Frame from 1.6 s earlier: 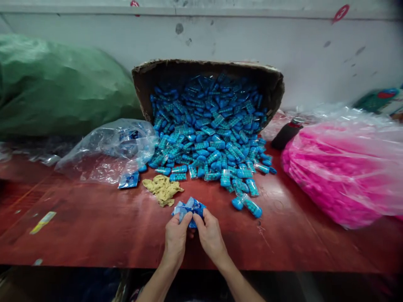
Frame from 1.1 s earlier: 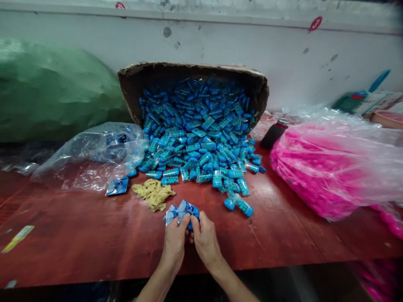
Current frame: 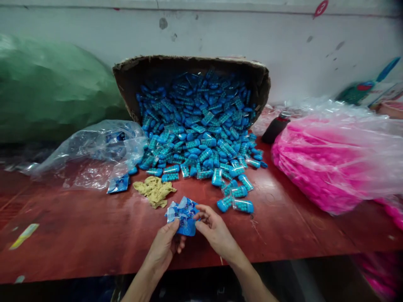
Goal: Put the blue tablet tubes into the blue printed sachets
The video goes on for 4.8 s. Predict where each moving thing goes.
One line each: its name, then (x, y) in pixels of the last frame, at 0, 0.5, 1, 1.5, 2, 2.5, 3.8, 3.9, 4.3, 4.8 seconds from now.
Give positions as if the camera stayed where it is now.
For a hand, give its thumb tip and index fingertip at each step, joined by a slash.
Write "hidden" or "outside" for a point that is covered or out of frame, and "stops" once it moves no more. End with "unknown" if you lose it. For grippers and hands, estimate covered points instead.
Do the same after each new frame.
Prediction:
blue tablet tube: (225, 203) (225, 203) (216, 198) (205, 215) (203, 215) (198, 224) stops
left hand: (181, 220)/(184, 230) (184, 222)/(183, 231) (181, 221)/(181, 232) (182, 217)/(182, 228) (179, 216)/(181, 226) (175, 215)/(178, 225) (170, 215)/(172, 218) (170, 215)/(173, 218) stops
right hand: (198, 223)/(194, 208) (196, 226)/(186, 215) (215, 204)/(212, 192) (215, 219)/(213, 201) (210, 225)/(211, 209) (207, 238)/(208, 219) (204, 238)/(203, 218) (205, 239)/(204, 217) (207, 240)/(205, 221) (207, 238)/(204, 216)

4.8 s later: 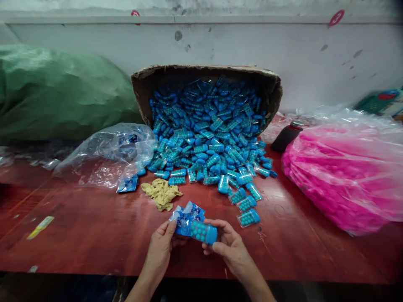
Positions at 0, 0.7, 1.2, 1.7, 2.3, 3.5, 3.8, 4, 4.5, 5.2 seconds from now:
blue tablet tube: (203, 232) (201, 235) (205, 233) (208, 226) (202, 236) (193, 240) (193, 245) (195, 242) (198, 242) (194, 234)
left hand: (178, 221)/(180, 225) (179, 218)/(179, 222) (177, 218)/(179, 224) (179, 221)/(182, 225) (180, 219)/(182, 223) (188, 223)/(190, 225) (191, 232)/(197, 226) (192, 236)/(199, 228) (197, 234)/(201, 233) (193, 225)/(196, 224)
right hand: (213, 246)/(210, 223) (211, 248)/(207, 226) (218, 246)/(213, 222) (217, 242)/(216, 222) (211, 253)/(211, 236) (198, 254)/(194, 240) (198, 262)/(202, 218) (202, 261)/(202, 217) (206, 251)/(205, 217) (201, 243)/(201, 226)

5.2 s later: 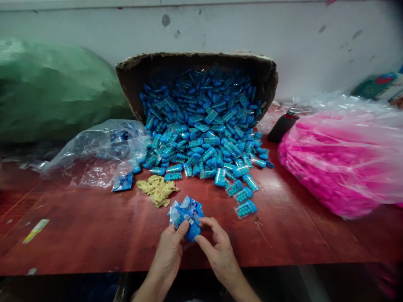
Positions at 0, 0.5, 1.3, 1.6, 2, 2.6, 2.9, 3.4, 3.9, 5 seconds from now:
bunch of blue printed sachets: (186, 211) (186, 211) (185, 213) (184, 213) (181, 216) (180, 212) (181, 212) (180, 218) (183, 215) (184, 215)
blue tablet tube: (191, 228) (191, 233) (107, 234) (102, 233) stops
blue tablet tube: (246, 209) (246, 209) (246, 209) (246, 209) (246, 209) (246, 209) (246, 209) (246, 209) (246, 209) (207, 218)
left hand: (189, 220)/(192, 219) (191, 228)/(196, 225) (116, 230)/(100, 222) (159, 225)/(153, 211) (156, 197)/(156, 187) (174, 221)/(175, 207) (176, 220)/(176, 206) (180, 218)/(182, 220) (183, 216)/(184, 218) (179, 220)/(179, 228)
right hand: (198, 237)/(197, 221) (196, 250)/(196, 215) (198, 219)/(196, 217) (193, 216)/(194, 212) (165, 189)/(163, 188) (183, 217)/(183, 217) (187, 210)/(186, 209) (182, 223)/(183, 210) (185, 216)/(185, 223) (210, 222)/(210, 216)

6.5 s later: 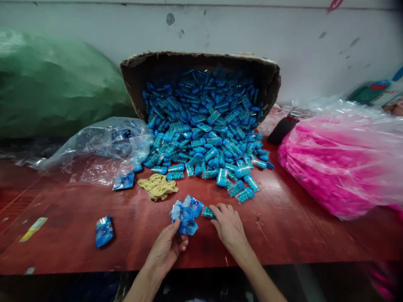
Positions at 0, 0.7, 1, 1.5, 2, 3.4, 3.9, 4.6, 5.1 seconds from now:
blue tablet tube: (211, 213) (204, 224) (203, 225) (202, 227) (192, 235) (132, 222) (122, 221) stops
left hand: (183, 219)/(183, 227) (182, 220)/(184, 221) (180, 218)/(182, 217) (181, 218)/(180, 221) (186, 220)/(189, 218) (138, 221)/(126, 218) (182, 215)/(181, 204) (188, 213)/(181, 203) (186, 213)/(186, 212)
right hand: (215, 219)/(209, 207) (208, 232)/(199, 219) (208, 232)/(201, 216) (205, 236)/(201, 218) (197, 240)/(190, 225) (196, 217)/(194, 205) (197, 204)/(195, 205) (192, 210)/(190, 207) (188, 211)/(188, 216)

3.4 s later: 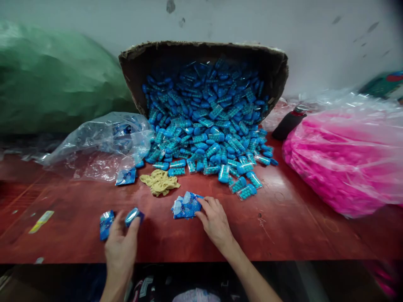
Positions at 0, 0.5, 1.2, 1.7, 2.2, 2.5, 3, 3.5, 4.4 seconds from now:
blue tablet tube: (133, 217) (124, 216) stops
blue tablet tube: (247, 191) (247, 191) (247, 191) (247, 191) (247, 191) (247, 191) (234, 200) (221, 209) (200, 212)
blue tablet tube: (238, 185) (238, 185) (238, 185) (238, 185) (238, 185) (238, 185) (237, 185) (236, 194) (236, 194)
left hand: (139, 216)/(128, 213) (183, 211)/(182, 200) (188, 209)/(182, 199) (187, 209)/(186, 208) (190, 210)/(188, 212) (193, 211)/(189, 209) (188, 209)/(186, 218) (182, 215)/(183, 220) (180, 210)/(182, 216)
right hand: (197, 213)/(194, 200) (198, 200)/(196, 201) (192, 206)/(190, 203) (189, 207)/(188, 212) (192, 207)/(192, 215) (196, 209)/(196, 215) (233, 195)/(230, 189) (226, 211)/(221, 203) (203, 216)/(200, 207)

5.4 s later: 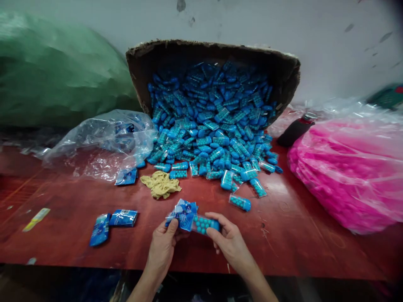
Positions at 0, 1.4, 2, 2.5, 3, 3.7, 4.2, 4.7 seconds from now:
blue tablet tube: (206, 225) (199, 228) (203, 227) (210, 211) (208, 210) (205, 230) (202, 234) (202, 234)
left hand: (179, 218)/(180, 219) (179, 220)/(181, 219) (181, 218)/(184, 221) (187, 222)/(191, 224) (184, 224)/(184, 229) (179, 222)/(182, 228) (179, 221)/(182, 219) (179, 220)/(180, 218)
right hand: (207, 228)/(204, 215) (201, 234)/(198, 219) (203, 231)/(202, 220) (204, 222)/(205, 205) (202, 221)/(202, 205) (203, 237)/(199, 221) (201, 240)/(196, 223) (200, 241)/(195, 225)

